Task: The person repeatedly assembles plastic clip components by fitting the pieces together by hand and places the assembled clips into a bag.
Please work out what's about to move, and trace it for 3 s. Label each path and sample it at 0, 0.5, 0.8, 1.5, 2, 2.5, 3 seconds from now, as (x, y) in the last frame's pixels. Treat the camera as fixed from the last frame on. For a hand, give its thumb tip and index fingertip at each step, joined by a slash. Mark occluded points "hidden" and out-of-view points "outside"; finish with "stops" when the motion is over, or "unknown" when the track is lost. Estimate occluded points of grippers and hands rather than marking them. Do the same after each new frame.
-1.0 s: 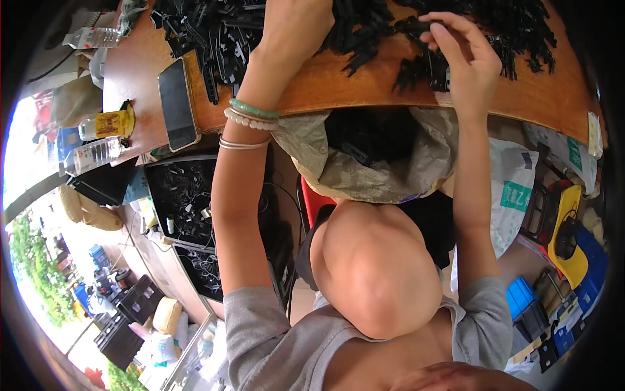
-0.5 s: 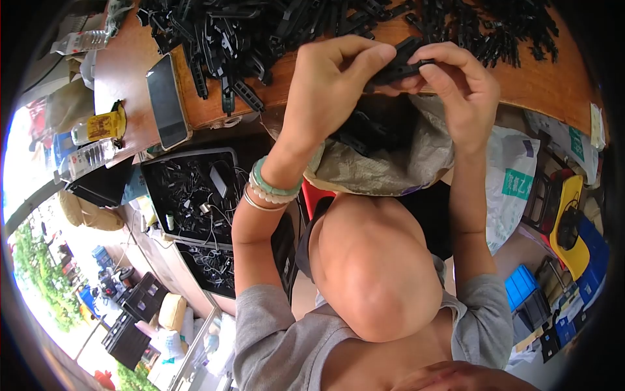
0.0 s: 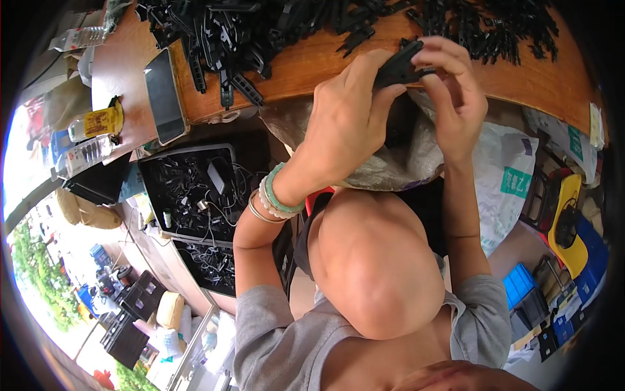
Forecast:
black plastic clip body: (397, 65) (412, 82) (416, 83) (351, 138) (351, 138) (351, 138) hidden
black plastic clip body: hidden hidden hidden hidden hidden (367, 30) (388, 77)
thin black clip lever with spring: hidden hidden hidden hidden (432, 39) (403, 77) hidden
left hand: (394, 93)/(388, 60) (402, 103)/(401, 73) (408, 98)/(403, 70) (328, 15)/(320, 16) (330, 28)/(346, 16) (362, 25)/(361, 16) (390, 96)/(384, 57)
right hand: (419, 75)/(421, 49) (412, 90)/(417, 59) (423, 80)/(423, 57) (368, 48)/(354, 37) (428, 44)/(430, 26) (411, 75)/(409, 61) (413, 80)/(412, 70)

